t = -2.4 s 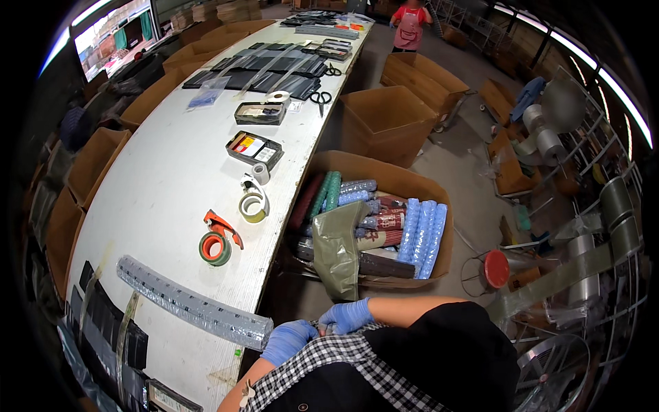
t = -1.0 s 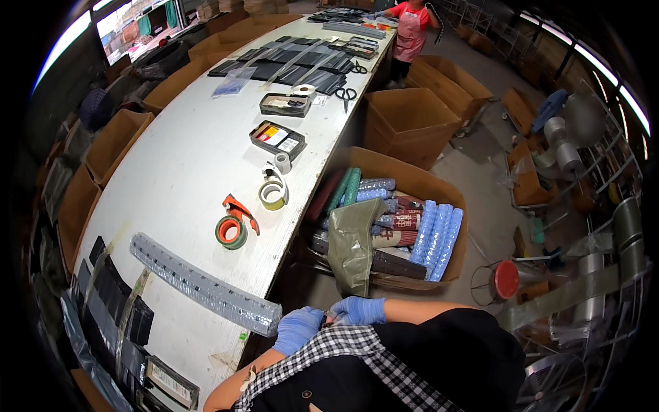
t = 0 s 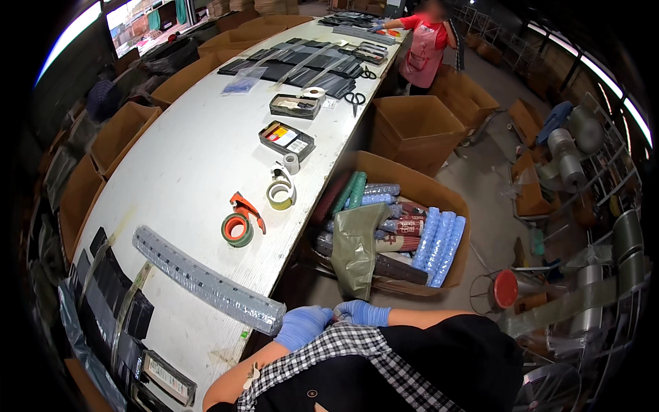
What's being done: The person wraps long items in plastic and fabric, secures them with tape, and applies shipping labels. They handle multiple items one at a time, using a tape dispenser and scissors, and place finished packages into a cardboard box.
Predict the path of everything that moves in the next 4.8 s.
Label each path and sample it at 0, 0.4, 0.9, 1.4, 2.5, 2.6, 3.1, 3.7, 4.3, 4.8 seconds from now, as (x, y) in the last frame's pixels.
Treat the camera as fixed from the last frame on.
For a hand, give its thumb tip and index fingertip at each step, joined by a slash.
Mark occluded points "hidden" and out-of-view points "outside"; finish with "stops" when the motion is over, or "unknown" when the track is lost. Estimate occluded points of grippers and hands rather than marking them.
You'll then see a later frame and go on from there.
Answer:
long grey plastic-wrapped bundle: (206, 284) (206, 284) (206, 284) (206, 284) (206, 284) (206, 284) (206, 284) (200, 280) (217, 278) (229, 282)
white tape dispenser: (280, 188) (280, 188) (280, 188) (280, 188) (280, 188) (280, 188) (280, 188) (282, 188) (336, 269) (325, 286)
left hand: (327, 326)/(325, 319) (321, 332)/(313, 322) (321, 332)/(318, 323) (313, 342)/(310, 331) (292, 352)/(291, 341) (287, 359)/(285, 353) (232, 319)/(211, 322) (247, 297)/(215, 306) (254, 296)/(221, 300) (272, 303)/(291, 297)
right hand: (335, 324)/(330, 319) (337, 330)/(331, 323) (335, 326)/(331, 321) (334, 329)/(328, 324) (362, 324)/(354, 318) (364, 323)/(357, 316) (307, 309)/(297, 287) (289, 188)/(300, 174) (339, 279)/(332, 260) (329, 294)/(325, 271)

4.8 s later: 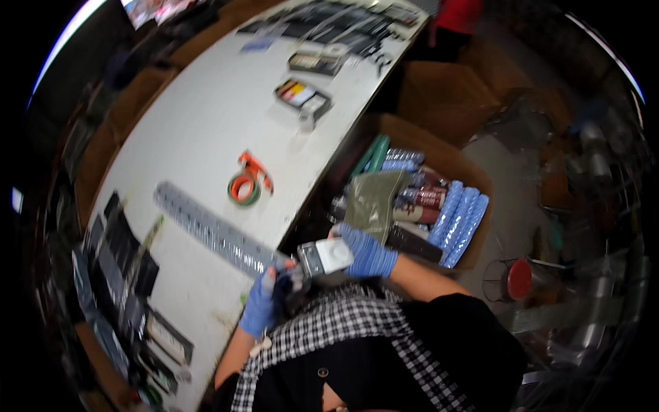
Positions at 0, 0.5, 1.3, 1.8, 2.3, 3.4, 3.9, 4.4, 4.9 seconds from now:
long grey plastic-wrapped bundle: (227, 241) (227, 241) (227, 241) (225, 238) (223, 231) (220, 237) (221, 233) (137, 162) (226, 249)
white tape dispenser: (326, 256) (324, 278) (317, 248) (314, 257) (245, 299) (293, 184) (284, 148) (284, 148) (299, 157)
left hand: (268, 269)/(291, 264) (297, 283)/(307, 282) (293, 306)/(295, 307) (272, 277)/(284, 260) (274, 267)/(292, 234) (313, 292)/(321, 268) (286, 283)/(296, 251) (155, 215)/(130, 187) (161, 204)/(154, 208)
right hand: (332, 264)/(331, 238) (337, 277)/(334, 258) (326, 240)/(318, 236) (322, 258)/(309, 256) (298, 314)/(288, 282) (301, 202)/(303, 190) (333, 240)/(333, 242) (369, 230)/(338, 227) (305, 171)/(307, 166)

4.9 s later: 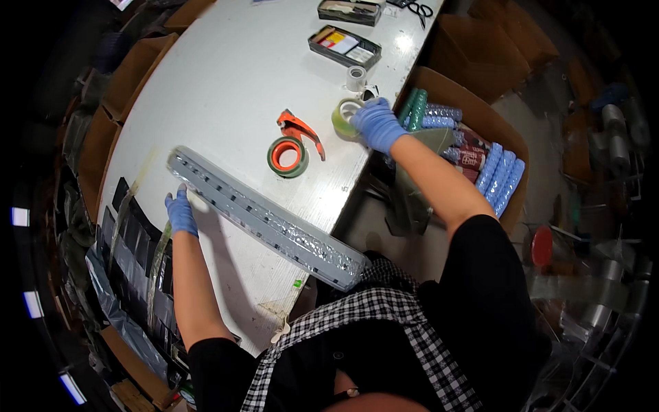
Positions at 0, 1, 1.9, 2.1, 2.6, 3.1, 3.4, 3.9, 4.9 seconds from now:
long grey plastic-wrapped bundle: (263, 221) (286, 217) (286, 217) (286, 217) (286, 217) (281, 200) (286, 196) (285, 192) (275, 181)
white tape dispenser: (352, 115) (442, 228) (423, 225) (394, 202) (373, 212) (390, 261) (354, 257) (402, 181) (341, 100)
left hand: (182, 184)/(174, 190) (378, 215)/(383, 197) (342, 305)/(344, 305) (337, 293)/(338, 292) (343, 292)/(340, 266) (333, 237)/(359, 208) (334, 237)/(363, 207) (339, 240)/(366, 212) (374, 237)/(380, 224)
right hand: (359, 131)/(360, 125) (468, 220)/(457, 218) (451, 203)/(436, 191) (410, 176)/(400, 166) (392, 199)/(364, 202) (404, 284)/(395, 238) (381, 224)/(354, 223) (384, 187)/(403, 169) (414, 244)/(403, 229)

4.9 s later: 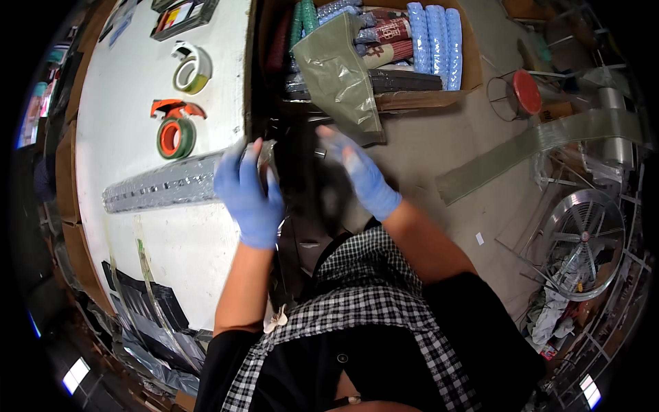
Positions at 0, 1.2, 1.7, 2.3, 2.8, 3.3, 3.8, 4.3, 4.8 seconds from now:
long grey plastic-wrapped bundle: (191, 180) hidden hidden (190, 248) (190, 248) (206, 184) (186, 175) (157, 147) (157, 147)
small clear tape roll: hidden (329, 188) (347, 201) (380, 225) (292, 41) (199, 27) stops
olive green woven bag: (338, 74) (338, 74) (338, 74) (338, 74) (338, 74) (338, 74) (324, 63) hidden (58, 261)
left hand: (284, 170)/(279, 151) (341, 195)/(331, 185) (350, 158)/(349, 153) (376, 227)/(375, 227) (283, 185)/(254, 176) (205, 161)/(179, 195) (184, 167)/(161, 187) (145, 94)/(205, 58) (78, 296)/(75, 275)
right hand: (345, 147)/(327, 139) (401, 235)/(404, 224) (412, 247)/(416, 237) (399, 239)/(407, 214) (299, 60)/(294, 31) (280, 37)/(285, 12) (350, 85)/(366, 80) outside (255, 150)/(255, 143)

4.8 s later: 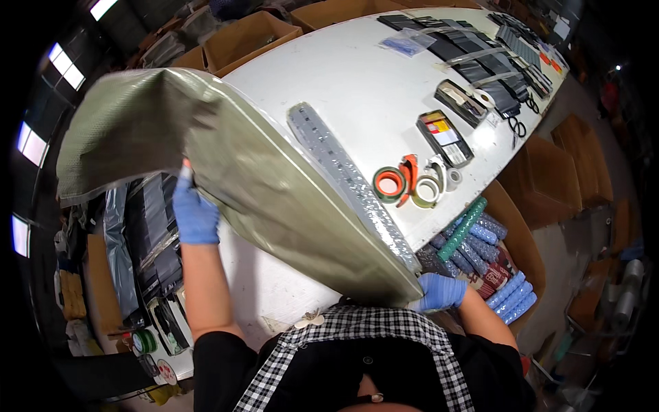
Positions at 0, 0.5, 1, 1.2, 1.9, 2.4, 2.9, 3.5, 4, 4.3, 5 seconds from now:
long grey plastic-wrapped bundle: (352, 185) (352, 185) (341, 175) (357, 216) (393, 312) (393, 319) (379, 324) (379, 321) (364, 290) (312, 254) hidden
olive green woven bag: (247, 175) (248, 158) (256, 184) (259, 189) (276, 211) (277, 213) (282, 208) (290, 217) (274, 183) (263, 174) (280, 199)
left hand: (187, 164)/(204, 149) (273, 177)/(257, 150) (315, 216)/(297, 192) (301, 286)/(294, 259) (316, 295)/(312, 288) (312, 296)/(308, 295) (312, 284)/(311, 287) (326, 298)/(324, 290) (308, 264)/(292, 244) (290, 247)/(271, 235) (321, 308)/(323, 308)
right hand: (407, 312)/(402, 296) (297, 192)/(307, 188) (337, 199)/(359, 157) (357, 238)/(369, 204) (440, 372)/(430, 326) (438, 378)/(430, 332) (424, 374)/(415, 331) (421, 371)/(416, 330) (371, 315)/(374, 275) (300, 232)/(319, 209) (354, 281)/(359, 284)

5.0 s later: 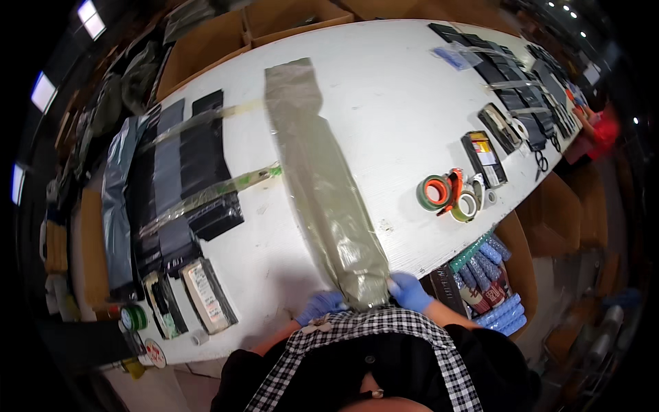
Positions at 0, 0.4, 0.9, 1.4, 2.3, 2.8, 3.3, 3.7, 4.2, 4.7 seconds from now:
olive green woven bag: (324, 185) (316, 119) (316, 119) (316, 119) (316, 119) (322, 193) (310, 175) (305, 179) (305, 184) (309, 194)
red, yellow and white card: hidden hidden (476, 149) (476, 153) (443, 246) (370, 307) hidden hidden hidden hidden
left hand: (343, 305)/(344, 304) (323, 323)/(316, 316) (472, 142)/(467, 138) (470, 136)/(464, 135) (426, 259)/(421, 248) (352, 304)/(354, 292) (360, 301)/(364, 294) (320, 280)/(312, 268) (307, 248)/(317, 241) (294, 195)/(302, 194)
right hand: (386, 282)/(388, 285) (395, 286)/(389, 278) (482, 180)/(480, 180) (483, 181)/(482, 183) (444, 256)/(441, 254) (372, 303)/(369, 302) (321, 283)/(324, 276) (321, 281)/(323, 274) (324, 281)/(325, 274) (337, 295)/(338, 286)

